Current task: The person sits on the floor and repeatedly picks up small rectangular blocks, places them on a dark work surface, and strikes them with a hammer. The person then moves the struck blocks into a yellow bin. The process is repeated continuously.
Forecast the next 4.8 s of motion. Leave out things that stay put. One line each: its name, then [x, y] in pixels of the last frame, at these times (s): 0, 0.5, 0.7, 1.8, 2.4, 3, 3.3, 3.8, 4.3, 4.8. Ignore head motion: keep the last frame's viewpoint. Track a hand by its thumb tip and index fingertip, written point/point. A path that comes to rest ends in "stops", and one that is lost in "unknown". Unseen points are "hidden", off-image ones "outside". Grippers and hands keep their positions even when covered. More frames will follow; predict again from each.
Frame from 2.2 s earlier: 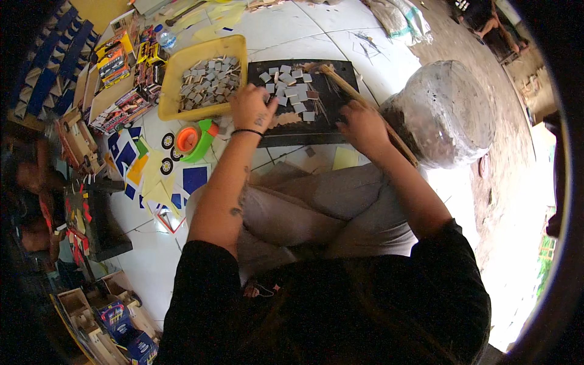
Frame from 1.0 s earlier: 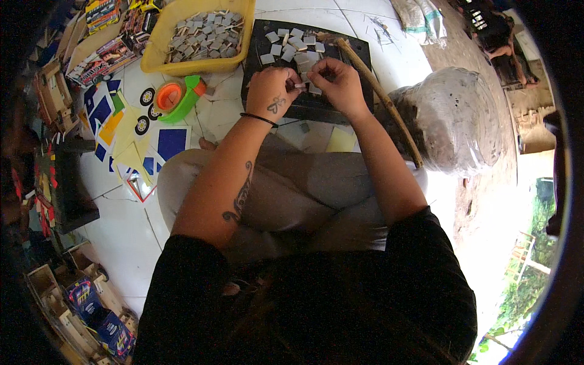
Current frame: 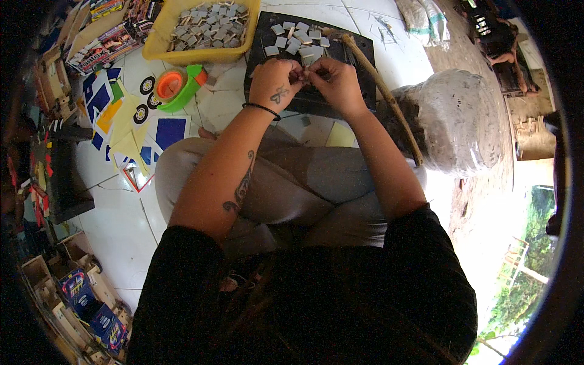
wooden-handled hammer: [380, 84] [380, 86] [378, 74] [372, 100] [356, 85] [345, 50] stops
small grey block: [304, 79] [298, 78] [296, 80] [296, 77] [299, 68] [320, 67] [323, 76] [324, 71] [312, 74] [303, 80]
left hand: [303, 81]/[298, 73] [306, 78]/[304, 75] [307, 77]/[302, 75] [304, 73]/[301, 72] [311, 69]/[308, 67] [323, 73]/[318, 70] [324, 74]/[317, 71] [324, 74]/[322, 77] [313, 79]/[310, 71] [308, 86]/[305, 75]
right hand: [310, 75]/[312, 71] [380, 105]/[394, 78] [393, 111]/[398, 90] [386, 167]/[391, 141] [358, 106]/[371, 81] [330, 63]/[328, 63] [334, 60]/[333, 60] [339, 58]/[328, 70] [333, 63]/[336, 65] [311, 71]/[316, 72]

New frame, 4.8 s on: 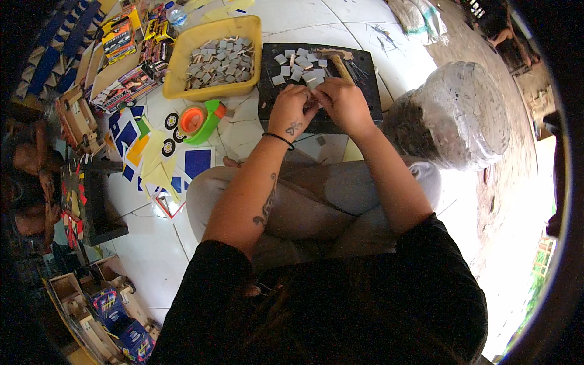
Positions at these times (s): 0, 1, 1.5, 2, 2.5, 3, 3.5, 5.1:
wooden-handled hammer: [343, 71] [343, 71] [374, 103] [359, 115] [361, 120] [382, 88] [359, 70] [381, 102]
left hand: [316, 107]/[312, 97] [312, 97]/[309, 97] [312, 96]/[307, 97] [313, 95]/[307, 97] [312, 95]/[307, 98] [312, 100]/[309, 98] [224, 40]/[210, 37] [315, 108]/[310, 102]
right hand: [315, 94]/[320, 94] [326, 97]/[332, 80] [386, 147]/[387, 125] [384, 169]/[383, 139] [386, 171]/[385, 142] [395, 131]/[396, 105] [367, 98]/[362, 77] [329, 91]/[334, 90]

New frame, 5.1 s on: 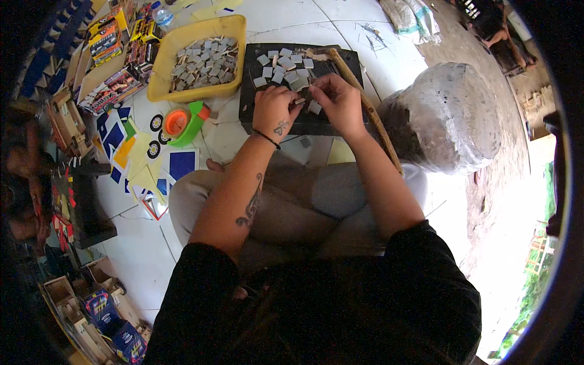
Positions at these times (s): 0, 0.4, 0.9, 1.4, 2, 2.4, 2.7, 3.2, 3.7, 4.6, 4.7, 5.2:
wooden-handled hammer: [367, 103] [367, 103] [367, 103] [367, 103] [352, 111] [352, 120] [347, 126] [346, 125] [370, 80] [329, 61] stops
small grey block: hidden hidden hidden hidden hidden hidden hidden hidden hidden hidden [284, 71] [295, 98]
left hand: [298, 106]/[293, 100] [300, 101]/[294, 95] [299, 103]/[296, 96] [302, 96]/[299, 92] [305, 95]/[301, 95] [305, 94]/[301, 95] [305, 93]/[301, 95] [305, 93]/[299, 92] [303, 95]/[298, 91] [288, 75]/[285, 63] [287, 74]/[285, 65] [294, 103]/[292, 95]
right hand: [312, 89]/[317, 88] [309, 91]/[313, 87] [308, 92]/[312, 87] [308, 91]/[311, 79] [378, 156]/[378, 134] [375, 173]/[377, 147] [375, 174]/[377, 147] [372, 172]/[374, 145] [383, 115]/[385, 95] [325, 85]/[332, 82] [330, 82]/[337, 83] [314, 84]/[316, 81]

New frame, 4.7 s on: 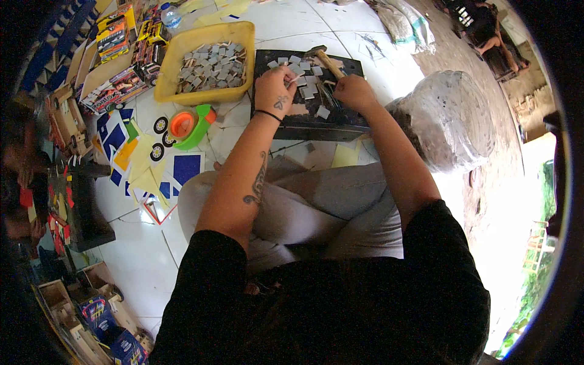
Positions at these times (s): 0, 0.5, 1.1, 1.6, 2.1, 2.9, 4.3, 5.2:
wooden-handled hammer: [336, 73] [336, 73] [336, 73] [336, 73] [336, 73] [366, 118] [360, 126] [369, 120]
small grey block: [293, 80] [303, 106] [304, 107] [304, 106] [303, 106] [299, 106] [303, 104] [304, 104]
left hand: [295, 84]/[294, 75] [302, 111]/[300, 104] [303, 111]/[300, 106] [303, 110]/[299, 106] [307, 105]/[303, 101] stops
right hand: [335, 93]/[341, 93] [322, 93]/[323, 91] [311, 96]/[314, 97] [312, 96]/[314, 96] [312, 101]/[318, 92] [395, 179]/[395, 147] [394, 187]/[390, 156] [398, 182]/[396, 150]

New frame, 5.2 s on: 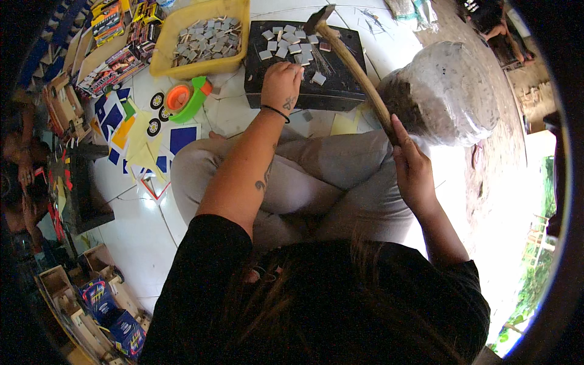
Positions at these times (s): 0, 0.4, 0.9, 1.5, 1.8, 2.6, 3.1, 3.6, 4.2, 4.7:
wooden-handled hammer: [365, 83] [356, 91] [371, 59] [369, 73] [369, 73] [369, 73] [369, 73] [369, 73] [360, 61] [358, 92]
small grey block: hidden hidden hidden hidden [300, 64] [298, 73] [298, 72] [298, 73] [293, 73] [293, 74]
left hand: [302, 70]/[298, 68] [302, 69]/[298, 67] [297, 71]/[294, 66] [294, 60]/[285, 45] [300, 67]/[297, 61] [302, 78]/[293, 71] [300, 78]/[293, 70] [300, 78]/[293, 69] [302, 71]/[298, 71] [301, 71]/[297, 71]
right hand: [397, 149]/[394, 114] [393, 151]/[388, 118] [390, 97]/[390, 76] [328, 66]/[333, 62] [330, 61]/[334, 58] [305, 64]/[307, 62] [304, 67]/[306, 65] [303, 68]/[305, 65] [362, 77]/[369, 51] [385, 142]/[384, 116]

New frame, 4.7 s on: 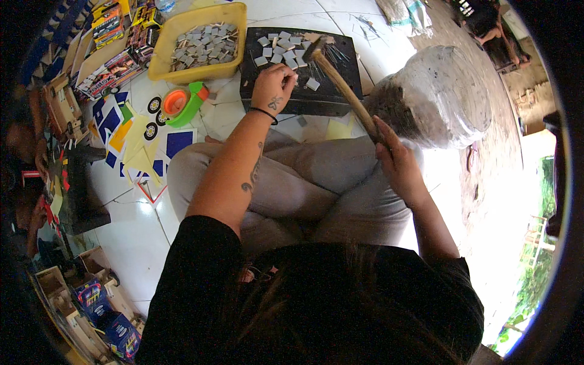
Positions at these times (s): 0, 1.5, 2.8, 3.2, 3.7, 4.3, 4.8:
wooden-handled hammer: [350, 97] [361, 66] [358, 73] stops
small grey block: hidden hidden [281, 81] [294, 79] [294, 79] [293, 79] [289, 78]
left hand: [296, 77]/[292, 77] [288, 72]/[284, 70] [283, 85]/[279, 78] [294, 84]/[292, 77] [296, 83]/[290, 74] [293, 83]/[290, 77] [297, 74]/[292, 75]
right hand: [378, 146]/[377, 120] [376, 88]/[376, 75] [325, 69]/[327, 69] [322, 58]/[322, 58] [299, 68]/[303, 66] [297, 71]/[302, 68] [362, 92]/[368, 65]

